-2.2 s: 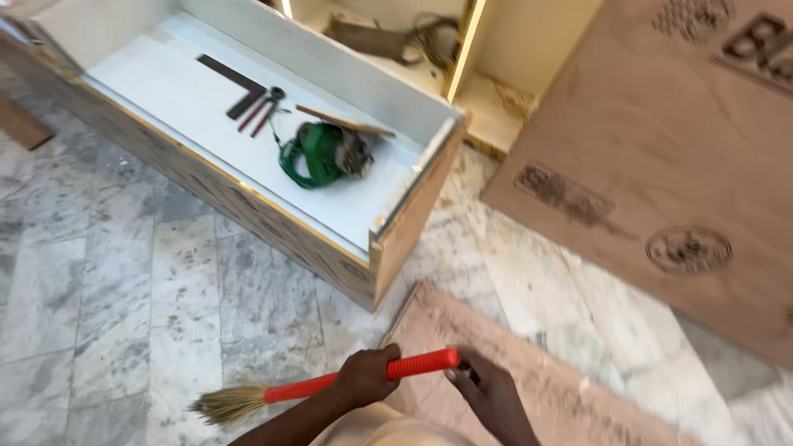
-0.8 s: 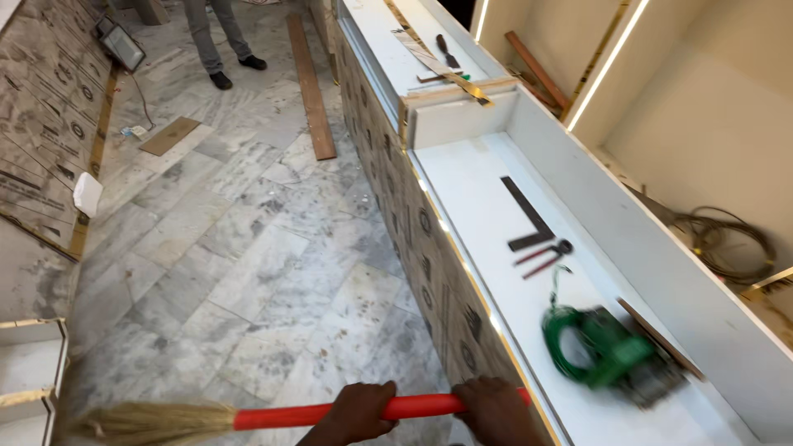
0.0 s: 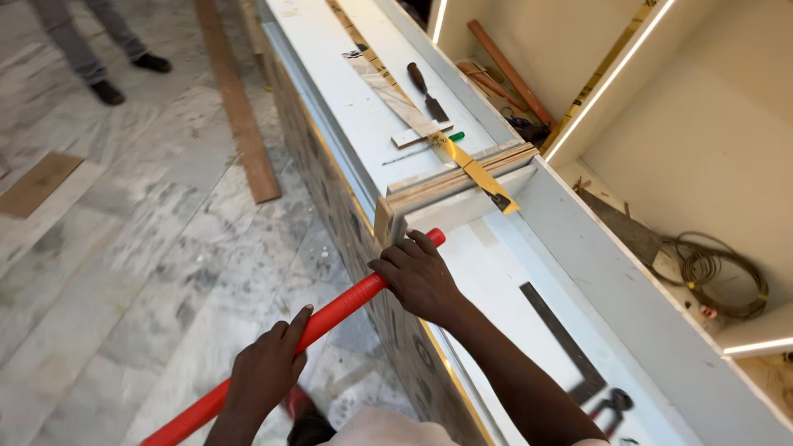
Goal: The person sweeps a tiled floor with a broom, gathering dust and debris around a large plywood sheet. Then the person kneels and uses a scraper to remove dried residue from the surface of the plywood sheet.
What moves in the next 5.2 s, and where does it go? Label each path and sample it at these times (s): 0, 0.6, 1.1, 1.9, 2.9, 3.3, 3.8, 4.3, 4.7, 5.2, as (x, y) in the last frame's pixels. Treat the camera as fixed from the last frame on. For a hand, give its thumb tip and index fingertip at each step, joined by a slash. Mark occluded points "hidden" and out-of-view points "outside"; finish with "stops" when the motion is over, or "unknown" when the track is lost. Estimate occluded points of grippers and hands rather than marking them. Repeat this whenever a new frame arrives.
grass broom with red handle: (204, 409) (259, 140) (307, 85) (408, 195) outside outside outside outside outside outside
wood-handled chisel scraper: (426, 94) (426, 94) (477, 156) (533, 315) outside outside outside outside outside outside
left hand: (303, 352)/(306, 307) (366, 199)/(354, 168) (372, 183)/(369, 155) (381, 281)/(403, 266) outside outside outside outside outside outside
right hand: (386, 284)/(376, 268) (451, 120)/(457, 101) (482, 170)/(492, 157) (509, 303)/(518, 305) outside outside outside outside outside outside

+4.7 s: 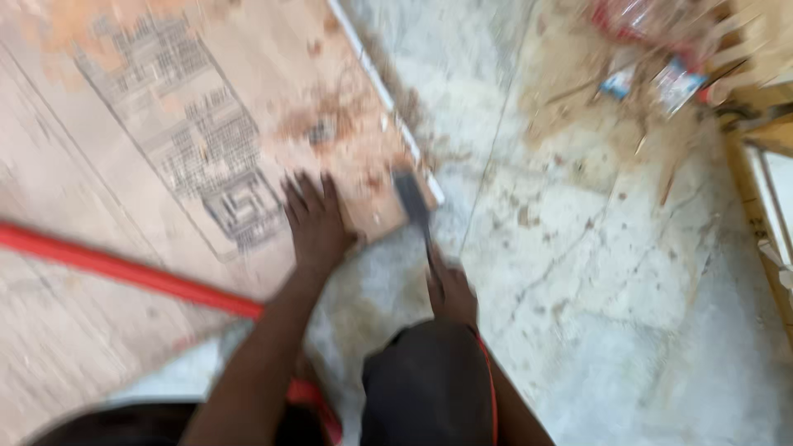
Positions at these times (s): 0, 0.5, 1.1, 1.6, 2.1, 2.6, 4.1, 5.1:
wood-handled chisel scraper: (425, 230) (427, 237) (400, 170) (419, 224) (410, 184) (405, 193) (428, 231) (413, 225)
left hand: (361, 237)/(324, 176) (358, 250)/(326, 175) (356, 252)/(327, 177) (357, 240)/(332, 170) stops
right hand: (432, 283)/(436, 255) (428, 274)/(433, 247) (414, 234)/(416, 206) (419, 249)/(422, 216) (414, 246)/(419, 215) (405, 241)/(410, 211) (430, 272)/(435, 244) (411, 255)/(419, 225)

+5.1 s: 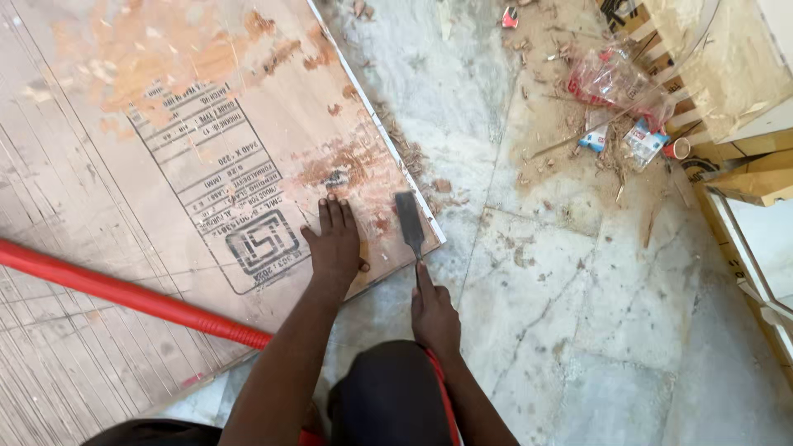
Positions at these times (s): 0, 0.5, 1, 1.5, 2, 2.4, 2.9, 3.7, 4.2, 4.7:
wood-handled chisel scraper: (416, 253) (416, 249) (416, 206) (393, 174) (374, 147) (371, 133) (365, 112) (343, 47) (335, 35) (345, 67)
left hand: (366, 265)/(341, 198) (366, 261)/(340, 195) (364, 258)/(340, 190) (354, 194)/(309, 126) (353, 193)/(307, 126) (351, 191)/(308, 124) (349, 189)/(305, 117) (353, 190)/(309, 119) (351, 183)/(308, 115) (359, 183)/(312, 111)
right hand: (414, 282)/(422, 253) (414, 280)/(421, 251) (420, 252)/(424, 225) (398, 200)/(399, 169) (380, 178)/(381, 150) (379, 179)/(380, 149) (376, 166)/(379, 139) (352, 93)/(354, 67) (347, 79)/(347, 50) (359, 109)/(359, 81)

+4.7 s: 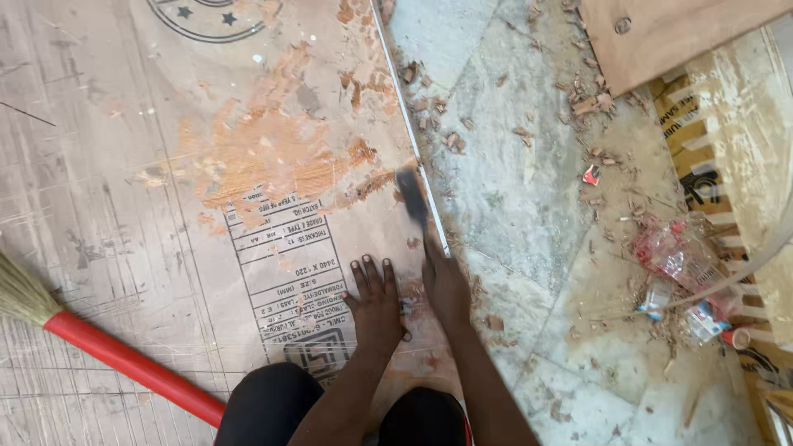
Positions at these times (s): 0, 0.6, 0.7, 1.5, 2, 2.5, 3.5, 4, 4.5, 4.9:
grass broom with red handle: (99, 346) (99, 346) (99, 346) (17, 350) outside stops
wood-handled chisel scraper: (423, 225) (425, 227) (425, 201) (379, 327) (370, 317) (343, 214) (346, 193) (341, 212) (360, 233) (342, 281)
left hand: (409, 334)/(384, 260) (407, 329)/(385, 259) (407, 331)/(383, 259) (186, 412)/(197, 392) (139, 374)/(140, 361) (313, 231)/(295, 197) (322, 231)/(305, 192) (320, 240)/(305, 197) (320, 223)/(307, 179) (315, 224)/(317, 182)
right hand: (426, 266)/(431, 240) (420, 266)/(430, 238) (423, 233)/(431, 208) (388, 361)/(393, 332) (368, 352)/(381, 323) (345, 251)/(355, 228) (344, 235)/(353, 214) (341, 246)/(348, 221) (357, 270)/(368, 245) (328, 318)/(344, 294)

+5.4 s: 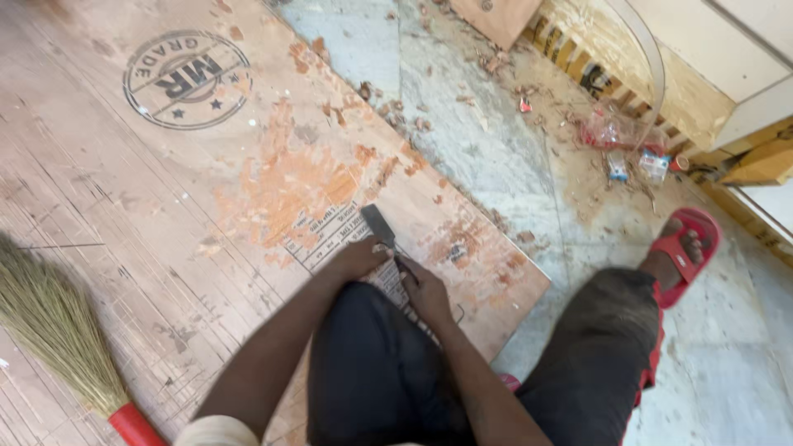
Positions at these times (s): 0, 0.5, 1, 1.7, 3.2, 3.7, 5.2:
wood-handled chisel scraper: (393, 248) (400, 220) (404, 218) (404, 225) (390, 209) (358, 212) (357, 207)
left hand: (389, 254)/(377, 240) (403, 233)/(387, 219) (405, 237)/(419, 241) (404, 236)/(417, 240) (384, 241)/(391, 215) (373, 237)/(376, 222) (376, 238)/(382, 231)
right hand: (403, 274)/(403, 255) (410, 258)/(410, 242) (409, 245)/(408, 228) (411, 249)/(409, 230) (398, 246)/(398, 224) (376, 242)/(373, 234) (378, 243)/(372, 248)

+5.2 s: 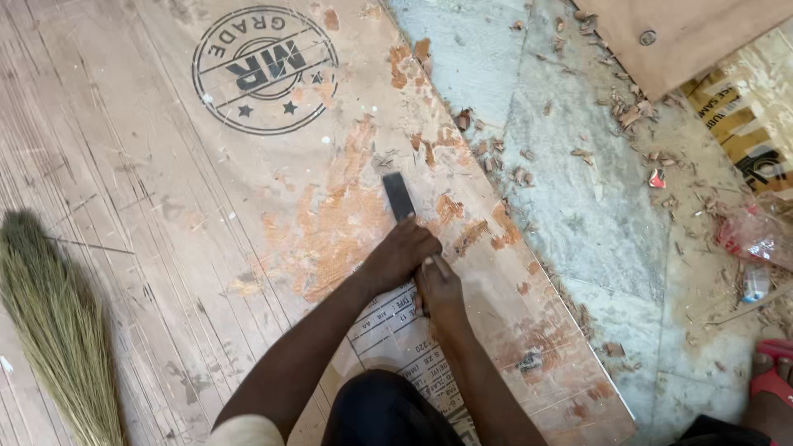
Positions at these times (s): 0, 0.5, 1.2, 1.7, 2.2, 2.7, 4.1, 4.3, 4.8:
wood-handled chisel scraper: (410, 228) (407, 229) (405, 229) (408, 228) (406, 215) (394, 220) (387, 220) (389, 230) (388, 237)
left hand: (424, 268)/(432, 263) (427, 270)/(433, 268) (424, 264)/(431, 261) (428, 261)/(434, 259) (418, 250)/(430, 244) (404, 248)/(411, 232) (395, 253)/(406, 249) stops
right hand: (424, 274)/(415, 277) (428, 273)/(415, 272) (424, 269)/(417, 276) (427, 265)/(418, 275) (428, 250)/(417, 255) (411, 257)/(403, 242) (407, 268)/(400, 253) (408, 269)/(401, 259) (411, 273)/(402, 258)

